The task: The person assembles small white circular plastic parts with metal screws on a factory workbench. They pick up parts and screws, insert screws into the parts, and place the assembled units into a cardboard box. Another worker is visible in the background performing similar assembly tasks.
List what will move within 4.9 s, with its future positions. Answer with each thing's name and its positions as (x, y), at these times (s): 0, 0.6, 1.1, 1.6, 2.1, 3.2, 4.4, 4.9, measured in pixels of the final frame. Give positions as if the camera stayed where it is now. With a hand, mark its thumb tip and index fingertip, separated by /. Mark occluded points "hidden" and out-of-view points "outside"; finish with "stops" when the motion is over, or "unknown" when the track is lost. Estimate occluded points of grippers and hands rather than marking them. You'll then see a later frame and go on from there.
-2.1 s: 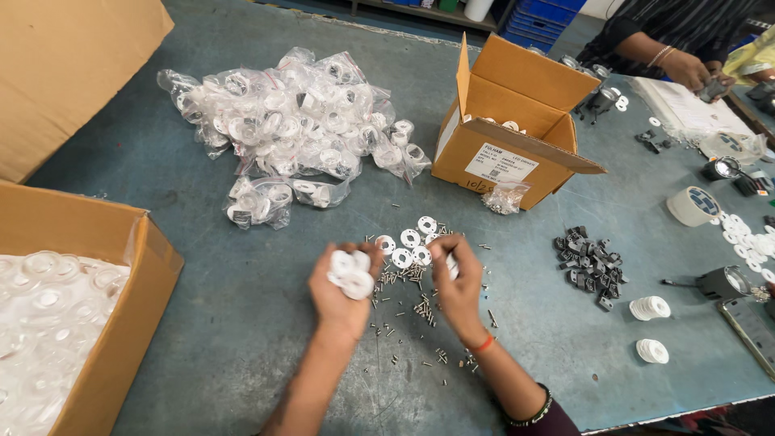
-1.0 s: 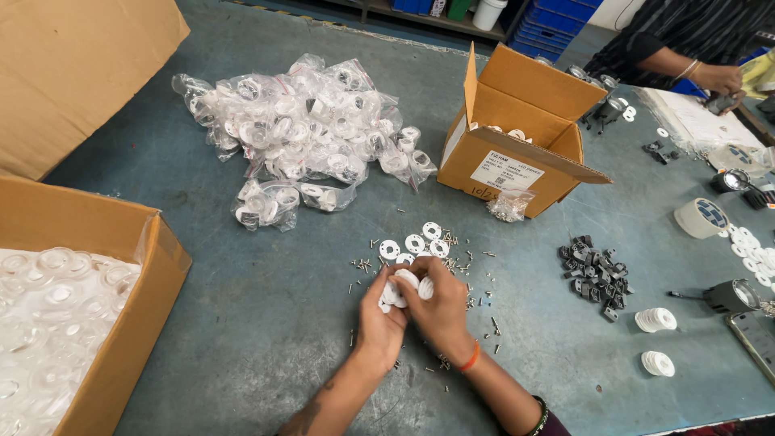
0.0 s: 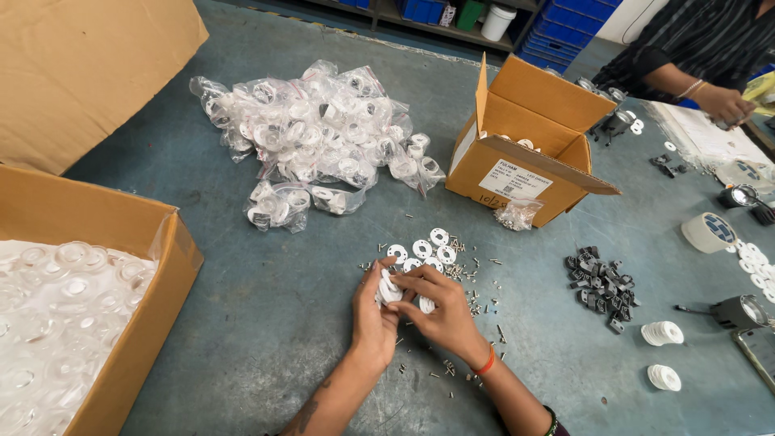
left hand: (372, 266)/(392, 260) (373, 260)/(386, 259) (385, 264)/(398, 263) (392, 270)/(402, 263) (400, 275)/(406, 265) (386, 267)/(401, 259) (397, 271)/(399, 257) (400, 266)/(403, 261)
right hand: (392, 309)/(394, 278) (396, 307)/(396, 276) (412, 279)/(413, 272) (407, 282)/(410, 262) (457, 266)/(445, 260) (390, 313)/(398, 259) (404, 296)/(409, 264) (410, 297)/(414, 273)

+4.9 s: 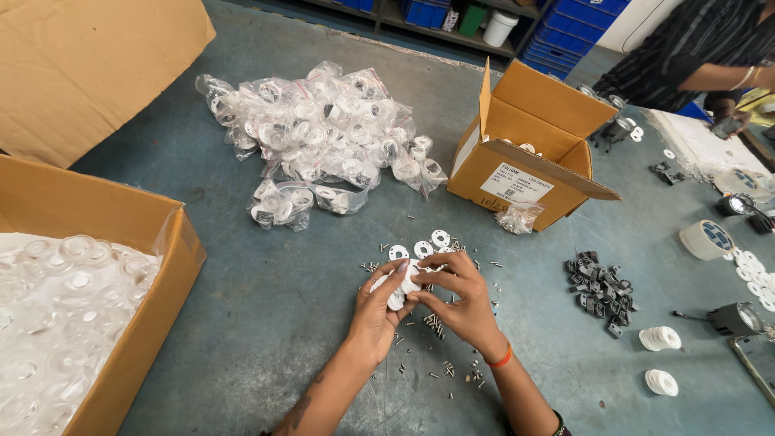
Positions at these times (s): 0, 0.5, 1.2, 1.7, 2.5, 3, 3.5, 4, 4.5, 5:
stack of white plastic discs: (398, 286) (402, 289) (411, 299) (409, 303) (419, 300) (417, 299) (414, 302) (414, 301) (417, 302) (527, 329)
left hand: (401, 267)/(404, 262) (405, 271)/(408, 265) (381, 266)/(415, 268) (382, 265)/(412, 270) (427, 294)/(427, 276) (431, 303)/(419, 265) (429, 306)/(420, 266) (427, 306)/(413, 261) (428, 316)/(423, 255) (422, 288)/(417, 249)
right hand: (411, 297)/(415, 274) (403, 309)/(405, 269) (405, 317)/(399, 278) (399, 319)/(396, 282) (405, 317)/(400, 276) (409, 319)/(402, 275) (407, 325)/(396, 285) (410, 321)/(401, 282) (422, 330)/(405, 296) (571, 340)/(563, 318)

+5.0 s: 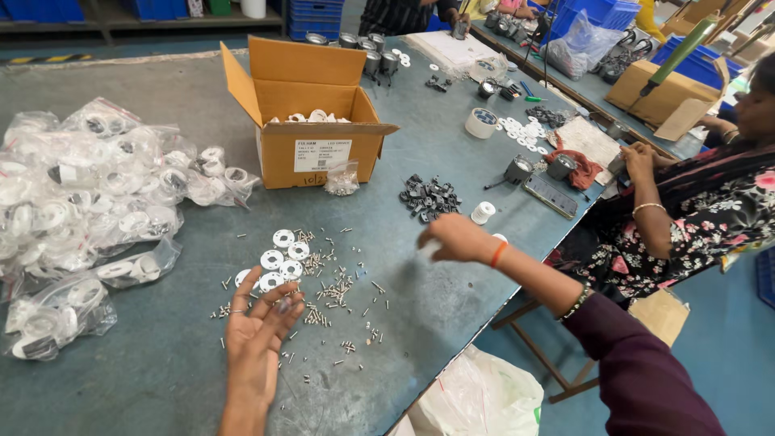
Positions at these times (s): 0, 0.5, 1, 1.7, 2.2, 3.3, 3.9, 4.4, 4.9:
stack of white plastic discs: (399, 275) (468, 247) (469, 247) (467, 248) (491, 181) (480, 191) stops
left hand: (283, 306)/(261, 270) (280, 307)/(266, 279) (280, 308)/(266, 280) (276, 309)/(265, 282) (269, 313)/(261, 287) (235, 303)/(222, 289) (236, 310)/(221, 289) (253, 281)/(235, 268) (260, 277)/(251, 272)
right hand: (434, 261)/(421, 248) (469, 263)/(456, 246) (472, 259)/(460, 246) (469, 258)/(457, 246) (490, 190)/(483, 179) (466, 170)/(462, 140) (298, 256)/(270, 250) (295, 260)/(280, 243) (290, 245)/(287, 237)

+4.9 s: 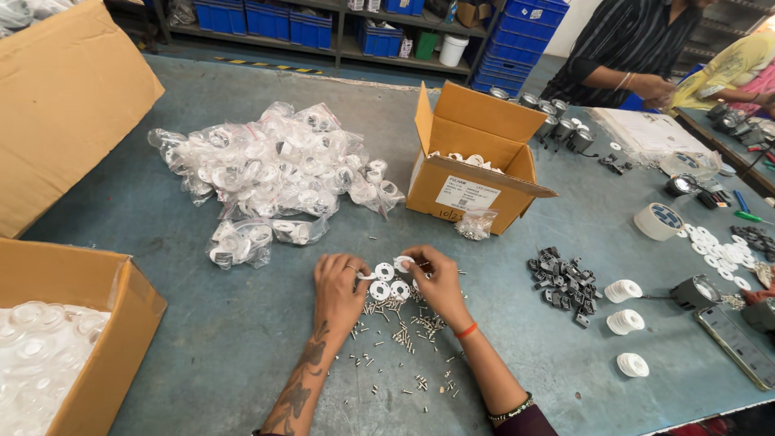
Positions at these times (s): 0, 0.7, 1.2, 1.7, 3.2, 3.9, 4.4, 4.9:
small bunch of white plastic discs: (386, 277) (392, 282) (395, 284) (396, 284) (384, 280) (381, 296) (367, 303) (357, 292)
left hand: (370, 279)/(365, 271) (376, 289)/(369, 275) (385, 297)/(376, 277) (388, 299)/(377, 289) (378, 274)/(375, 267) (392, 284)/(375, 276) (372, 297)/(370, 303) (353, 293)/(344, 276)
right hand: (405, 263)/(404, 255) (421, 292)/(416, 271) (420, 287)/(428, 280) (421, 280)/(425, 273) (404, 306)/(394, 285) (414, 318)/(409, 296) (407, 309)/(404, 286) (403, 291)/(405, 270)

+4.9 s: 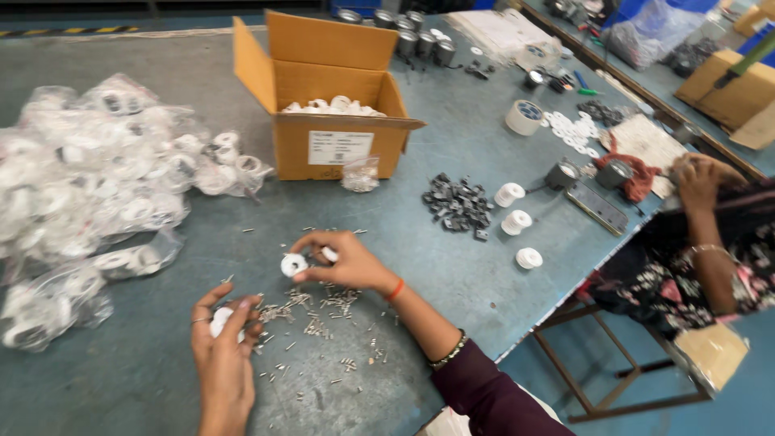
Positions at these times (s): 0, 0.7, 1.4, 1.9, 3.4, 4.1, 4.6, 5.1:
small bunch of white plastic discs: (257, 293) (228, 340) (236, 341) (226, 345) (241, 328) (251, 322) (530, 179) (532, 205)
left hand: (244, 304)/(228, 288) (214, 299)/(256, 288) (226, 303)/(266, 290) (225, 303)/(256, 291) (260, 311)/(250, 282) (268, 317)/(240, 272) (229, 297)/(237, 274) (214, 299)/(228, 281)
right hand: (302, 279)/(297, 255) (253, 341)/(239, 307) (255, 341)/(229, 311) (256, 328)/(241, 316) (264, 334)/(245, 299) (265, 339)/(239, 303) (515, 192)/(520, 169) (528, 218)/(523, 202)

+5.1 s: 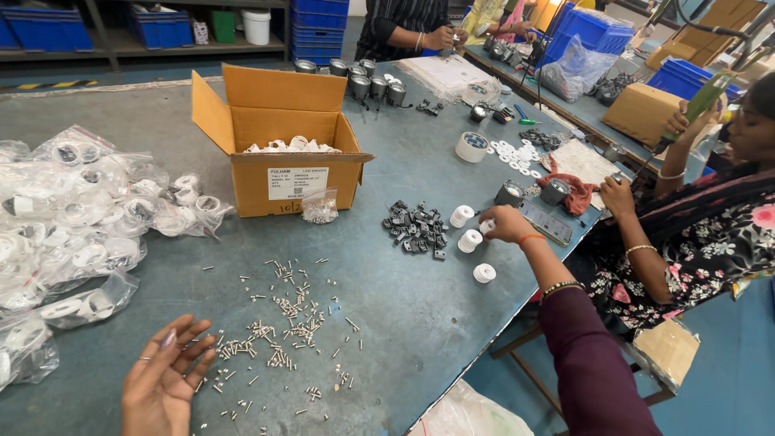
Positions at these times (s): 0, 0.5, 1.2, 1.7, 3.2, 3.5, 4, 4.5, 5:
short stack of white plastic discs: (484, 274) (484, 274) (484, 274) (486, 272) (483, 224) stops
left hand: (168, 340)/(185, 320) (140, 352)/(163, 321) (125, 356)/(145, 337) (124, 353)/(144, 332) (122, 359)/(139, 341) (122, 359)/(139, 341) (123, 358)/(140, 340) (112, 357)/(126, 336) (191, 347)/(120, 330)
right hand: (487, 239)/(481, 224) (487, 239)/(476, 214) (488, 289)/(478, 260) (484, 284)/(472, 268) (485, 237)/(476, 218) (484, 235)/(476, 220) (487, 240)/(476, 214) (494, 231)/(487, 192) (331, 280)/(330, 241)

